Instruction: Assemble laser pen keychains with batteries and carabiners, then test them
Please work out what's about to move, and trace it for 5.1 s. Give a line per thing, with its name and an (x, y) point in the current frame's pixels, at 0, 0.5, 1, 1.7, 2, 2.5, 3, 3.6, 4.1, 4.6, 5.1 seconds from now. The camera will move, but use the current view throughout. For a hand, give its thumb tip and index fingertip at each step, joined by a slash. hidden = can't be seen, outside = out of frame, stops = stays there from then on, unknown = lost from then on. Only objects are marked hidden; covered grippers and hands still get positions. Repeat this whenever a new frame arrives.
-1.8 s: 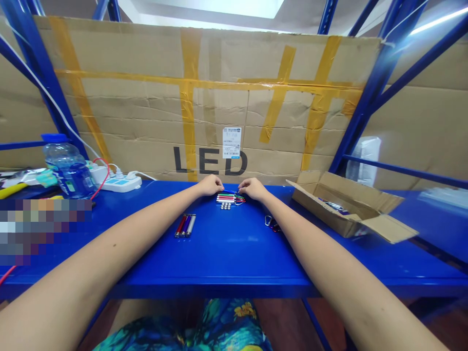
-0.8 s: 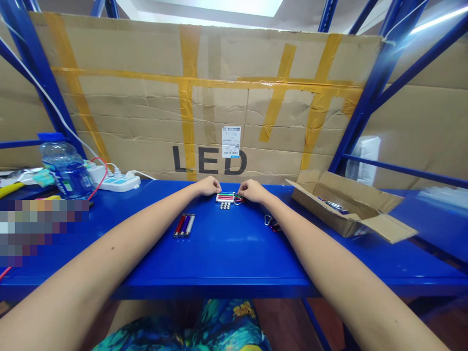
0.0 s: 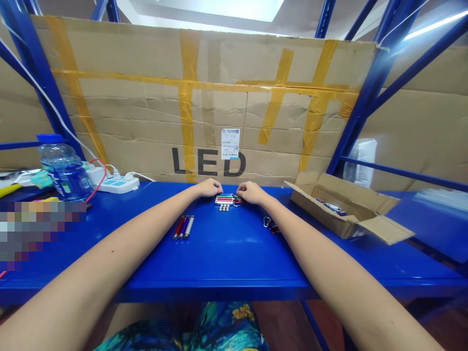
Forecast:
silver laser pen: (189, 226) (189, 226) (189, 226) (208, 220) (217, 217) (249, 199) (242, 203) (238, 205) (236, 207) (235, 203) (238, 204)
button cell battery: (221, 206) (221, 206) hidden hidden hidden hidden hidden (215, 208) (216, 208) (233, 201) hidden
left hand: (223, 192)/(223, 194) (217, 188)/(217, 189) (190, 215)/(194, 213) (193, 212)/(196, 215) (203, 219)/(198, 215) (223, 205)/(221, 206) (221, 207)/(223, 208) (212, 208)/(218, 210) (214, 209)/(212, 209) (234, 198)/(236, 201) (224, 200)/(228, 202)
right hand: (239, 193)/(236, 195) (240, 191)/(237, 193) (207, 216)/(199, 220) (189, 226)/(195, 224) (220, 233)/(211, 219) (251, 203)/(244, 197) (245, 207)/(237, 201) (240, 211)/(236, 201) (235, 215)/(231, 215) (232, 209)/(230, 210) (236, 210)/(232, 211)

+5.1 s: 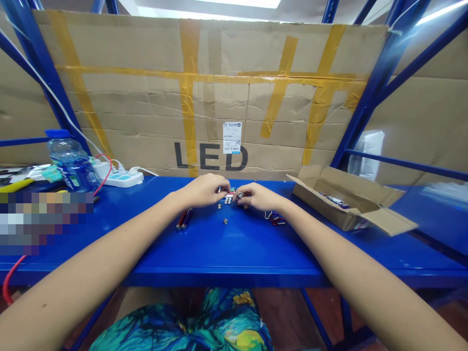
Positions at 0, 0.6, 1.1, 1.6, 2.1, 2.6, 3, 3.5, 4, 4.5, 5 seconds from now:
button cell battery: (219, 208) (219, 208) (219, 208) (219, 208) (219, 208) (219, 208) (219, 208) (219, 208) (220, 207) (221, 203) (234, 196)
button cell battery: (219, 205) (219, 205) (219, 205) (219, 205) (219, 205) (219, 204) (218, 204) (234, 195) hidden hidden hidden
left hand: (225, 193)/(230, 195) (217, 204)/(221, 209) (233, 195)/(239, 196) (236, 197)/(239, 197) (224, 187)/(229, 189) (216, 203)/(222, 207) (217, 206)/(216, 207) (235, 194)/(239, 196) (219, 203)/(224, 205) (221, 203)/(220, 204) (235, 196)/(237, 197)

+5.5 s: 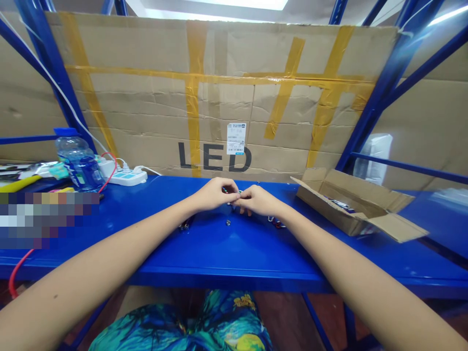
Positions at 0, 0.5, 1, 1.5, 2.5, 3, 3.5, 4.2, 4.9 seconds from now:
silver laser pen: (238, 194) (226, 179) (235, 184) (232, 185) (235, 184) (237, 188) (234, 189) (233, 193) (237, 186)
small silver end cap: (228, 222) (230, 221) (242, 182) (241, 183) (240, 182) hidden hidden hidden hidden
left hand: (238, 196)/(238, 196) (230, 177)/(230, 175) (240, 186)/(240, 186) (238, 185)/(238, 184) (237, 185)/(236, 184) (236, 188)/(235, 190) (233, 190)/(239, 191) (231, 195)/(233, 197) (233, 190)/(234, 192)
right hand: (232, 204)/(237, 210) (231, 223)/(231, 224) (243, 180)/(244, 182) (241, 180)/(244, 184) (239, 177)/(243, 180) (234, 179)/(241, 182) (231, 189)/(235, 193) (233, 201)/(235, 195) (237, 192)/(238, 188)

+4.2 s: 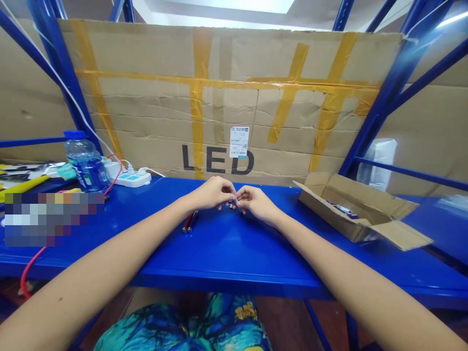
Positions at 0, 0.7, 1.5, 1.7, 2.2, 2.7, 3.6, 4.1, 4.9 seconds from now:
silver laser pen: (236, 197) (240, 190) (243, 189) (246, 191) stops
left hand: (234, 198)/(236, 201) (236, 194)/(237, 196) (244, 189)/(241, 192) (244, 189)/(241, 193) (243, 189)/(241, 192) stops
right hand: (236, 204)/(237, 199) (240, 196)/(241, 191) (244, 192)/(244, 194) (246, 193)/(249, 192) (243, 193)/(244, 192) (245, 191)/(245, 197) (244, 194)/(248, 193) (244, 192)/(250, 204) (242, 194)/(245, 197)

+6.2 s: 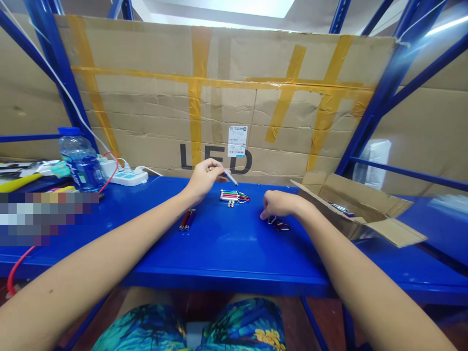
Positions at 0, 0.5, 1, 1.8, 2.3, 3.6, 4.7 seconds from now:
silver laser pen: (230, 177) (228, 186) (223, 192) (235, 189) (235, 189) (238, 189) (238, 192)
silver carabiner: (271, 219) (266, 217) (255, 214) (243, 193) (243, 193) hidden (253, 203)
left hand: (225, 168)/(223, 169) (231, 178)/(230, 179) (233, 187)/(232, 188) (237, 190)/(239, 190) (236, 190)/(239, 192) (239, 188)/(234, 189) (242, 191)/(243, 186)
right hand: (262, 218)/(268, 215) (262, 210)/(262, 210) (259, 216)/(259, 216) (240, 191)/(246, 198) (240, 189)/(244, 197) (250, 192)/(243, 196) (240, 196)/(245, 200)

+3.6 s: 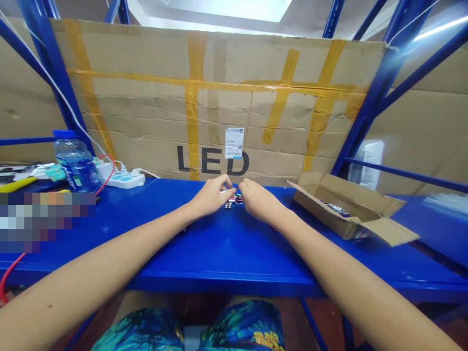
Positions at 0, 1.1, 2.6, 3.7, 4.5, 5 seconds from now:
left hand: (236, 190)/(231, 191) (239, 193)/(239, 188) (213, 161)/(231, 176) stops
right hand: (247, 194)/(240, 198) (236, 198)/(241, 202) (237, 196)/(243, 202) (237, 196)/(243, 202) (239, 192)/(242, 200) (241, 190)/(245, 198)

